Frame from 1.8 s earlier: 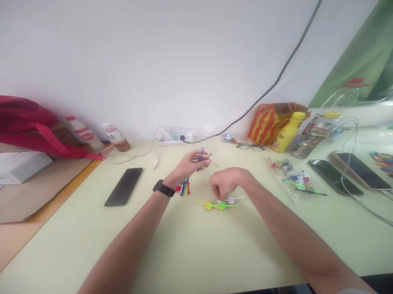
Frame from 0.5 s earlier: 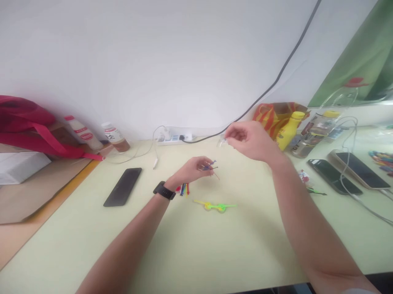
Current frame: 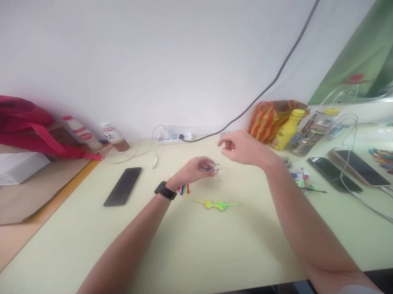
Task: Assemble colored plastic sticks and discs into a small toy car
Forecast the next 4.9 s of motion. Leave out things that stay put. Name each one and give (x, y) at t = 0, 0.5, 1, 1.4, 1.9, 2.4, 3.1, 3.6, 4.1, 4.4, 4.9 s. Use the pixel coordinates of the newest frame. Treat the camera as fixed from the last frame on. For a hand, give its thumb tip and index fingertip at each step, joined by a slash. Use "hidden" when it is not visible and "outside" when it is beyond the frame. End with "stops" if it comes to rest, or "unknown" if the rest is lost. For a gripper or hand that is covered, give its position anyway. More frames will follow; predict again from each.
clear plastic bag of toy parts: (210, 169) (205, 161) (207, 163) (211, 169) (210, 167) (209, 168) (209, 166) (208, 167) (204, 170) stops
yellow and green stick-and-disc assemblies: (214, 206) (214, 206) (212, 196) (223, 131) (208, 149) (211, 156) (209, 164) (209, 166) (207, 166) stops
left hand: (217, 174)/(216, 167) (209, 159)/(208, 154) (212, 174)/(214, 165) (216, 173)/(215, 166) (215, 169)/(214, 165) (213, 173)/(212, 163) (213, 173)/(214, 163) (216, 173)/(215, 166) (215, 173)/(213, 171) (215, 173)/(215, 169) (210, 164)/(211, 159)
right hand: (228, 152)/(223, 153) (217, 196)/(214, 191) (208, 204)/(209, 199) (222, 126)/(227, 122) (200, 142)/(208, 143) (211, 145)/(212, 145) (214, 156)/(216, 157) (219, 165)/(220, 167) (198, 156)/(217, 167) (199, 160)/(217, 173) (211, 147)/(215, 146)

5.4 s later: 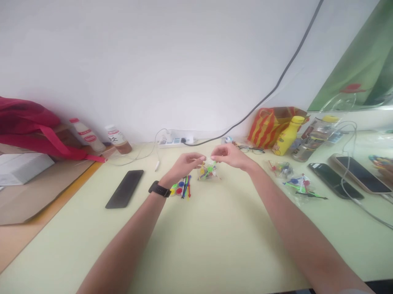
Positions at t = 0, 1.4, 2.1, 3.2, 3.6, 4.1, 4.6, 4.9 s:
clear plastic bag of toy parts: (209, 171) (212, 164) (209, 158) (204, 161) stops
yellow and green stick-and-disc assemblies: (208, 170) (213, 163) (208, 157) (203, 162) (203, 162) stops
left hand: (206, 159)/(208, 161) (205, 150)/(204, 151) (204, 157)/(204, 155) (193, 146)/(196, 147) (197, 151)/(196, 148) (195, 150)/(194, 147) (195, 151)/(193, 150) (190, 149)/(192, 147)
right hand: (211, 159)/(211, 159) (213, 151)/(215, 145) (215, 147)/(214, 145) (219, 140)/(213, 147) (213, 149)/(213, 145) (214, 147)/(213, 145) (212, 146)/(212, 144) (215, 146)/(214, 145)

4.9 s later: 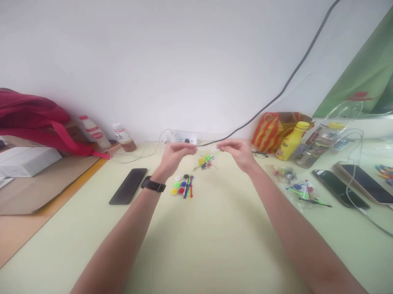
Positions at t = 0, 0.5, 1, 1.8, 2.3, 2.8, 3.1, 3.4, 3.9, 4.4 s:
clear plastic bag of toy parts: (206, 160) (207, 155) (207, 160) (207, 170) (210, 177) (229, 170) (245, 168) (257, 166) (260, 168) (265, 171)
yellow and green stick-and-disc assemblies: (205, 160) (206, 154) (205, 159) (205, 170) (209, 175) (226, 170) hidden hidden hidden hidden
black plastic stick: (188, 187) (188, 187) (188, 187) (188, 187) (188, 187) (188, 187) (188, 187) (188, 187) (188, 187) (210, 190)
red plastic stick: (191, 188) (191, 188) (191, 188) (191, 188) (191, 188) (191, 188) (191, 188) (191, 188) (191, 188) (216, 196)
blue plastic stick: (185, 189) (185, 189) (185, 189) (185, 189) (185, 189) (185, 189) (185, 189) (185, 189) (185, 189) (205, 193)
green plastic stick: (187, 190) (187, 190) (187, 190) (187, 190) (187, 190) (187, 190) (187, 190) (187, 190) (187, 190) (208, 192)
left hand: (195, 149)/(196, 148) (200, 150)/(199, 151) (195, 148)/(197, 148) (209, 159)/(207, 163) (205, 163)/(198, 166) (196, 162)/(192, 165) (194, 167)/(193, 169) (193, 166)/(192, 167) (192, 172)/(190, 169) (213, 201)/(212, 182)
right hand: (220, 147)/(219, 146) (216, 147)/(215, 147) (219, 147)/(217, 147) (209, 157)/(214, 164) (212, 160)/(225, 164) (231, 158)/(237, 161) (242, 158)/(238, 159) (236, 170)/(235, 164) (228, 165)/(233, 162) (222, 195)/(217, 187)

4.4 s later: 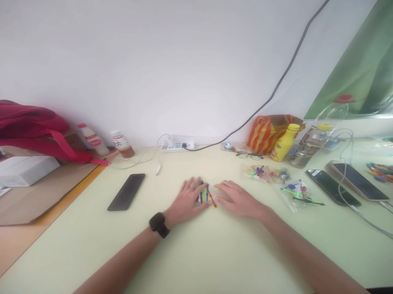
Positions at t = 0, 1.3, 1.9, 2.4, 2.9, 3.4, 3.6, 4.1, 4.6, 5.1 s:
black plastic stick: (207, 194) (222, 191) (228, 192) (225, 181) (223, 180) (214, 193) (210, 197) (212, 198) (215, 197) (218, 195)
black plastic disc: hidden hidden hidden (209, 203) (210, 193) (212, 193) (213, 195) (213, 197) (213, 197) (215, 193)
red plastic disc: (179, 195) (179, 195) (203, 193) (200, 190) (193, 187) stops
green plastic disc: hidden (201, 193) (197, 191) (194, 189) (185, 188) stops
red plastic stick: (212, 199) (246, 191) hidden hidden hidden (245, 189) stops
green plastic stick: (204, 195) hidden (228, 195) stops
left hand: (210, 204)/(209, 185) (208, 193)/(210, 186) (206, 194)/(214, 189) (215, 208)/(215, 209) (213, 196)/(213, 194) (217, 200)/(217, 193) (219, 201)/(221, 194) (215, 200)/(216, 196) (217, 201)/(216, 197) (216, 198)/(214, 193)
right hand: (219, 198)/(214, 190) (227, 191)/(220, 192) (230, 192)/(230, 195) (231, 185)/(230, 188) (231, 183)/(225, 181) (221, 198)/(215, 192) (222, 199)/(214, 193) (221, 199)/(220, 198) (222, 194)/(221, 196) (225, 189)/(221, 185)

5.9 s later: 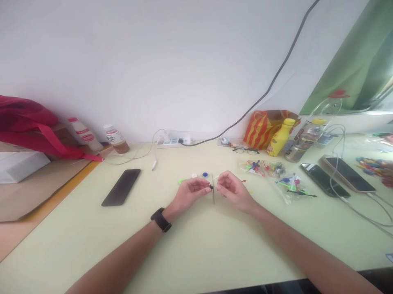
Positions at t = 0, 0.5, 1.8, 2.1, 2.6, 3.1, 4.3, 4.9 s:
black plastic stick: (213, 189) (213, 188) (212, 189) (211, 188) (188, 162) (175, 155) (174, 176) (172, 181)
black plastic disc: (211, 187) (211, 186) (210, 187) (209, 185) (189, 164) (174, 157) (174, 176) (172, 182)
red plastic disc: (189, 182) (189, 182) (189, 182) (189, 182) (189, 182) (189, 182) (189, 182) (199, 183)
yellow plastic disc: hidden hidden hidden hidden (184, 188) (184, 188) (184, 188) (194, 194)
left hand: (212, 191)/(210, 187) (211, 190)/(211, 186) (210, 190)/(210, 185) (210, 188)/(209, 184) (187, 166)/(189, 160) (169, 160)/(173, 156) (185, 174)/(186, 171) (205, 196)/(210, 176)
right hand: (218, 186)/(220, 185) (220, 184)/(218, 171) (218, 187)/(215, 177) (221, 179)/(227, 195) (230, 178)/(222, 173) (229, 177)/(226, 179) (226, 181)/(221, 181) (227, 179)/(221, 178)

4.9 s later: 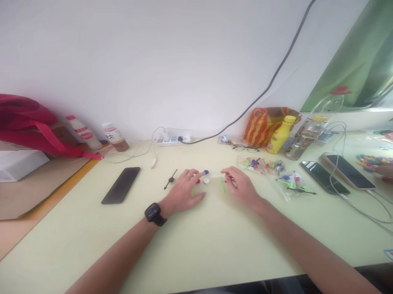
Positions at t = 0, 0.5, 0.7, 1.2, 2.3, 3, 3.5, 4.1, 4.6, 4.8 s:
white plastic stick: (217, 176) (216, 177) (215, 179) (215, 179) (203, 189) (209, 188) (211, 188) stops
white plastic disc: (206, 180) (206, 180) (206, 180) (206, 180) (208, 188) (210, 188) stops
red plastic disc: (198, 181) (201, 180) (201, 178) (210, 173) stops
yellow plastic disc: (193, 192) (194, 189) (196, 185) (197, 180) (210, 178) stops
green plastic disc: hidden hidden hidden (195, 174) (204, 173) stops
left hand: (205, 193)/(210, 174) (195, 193)/(207, 183) (198, 188)/(203, 184) (198, 183)/(194, 185) (211, 192)/(212, 187) (210, 192)/(212, 186) (212, 194)/(214, 191) (210, 189)/(209, 185) (210, 190)/(209, 185) (211, 192)/(211, 187)
right hand: (227, 177)/(221, 176) (223, 179)/(216, 179) (222, 180)/(215, 183) (222, 180)/(216, 183) (215, 187)/(211, 184) (216, 188)/(215, 189) (216, 185)/(214, 182) (221, 184)/(220, 166) (218, 183)/(221, 183) (215, 188)/(217, 182)

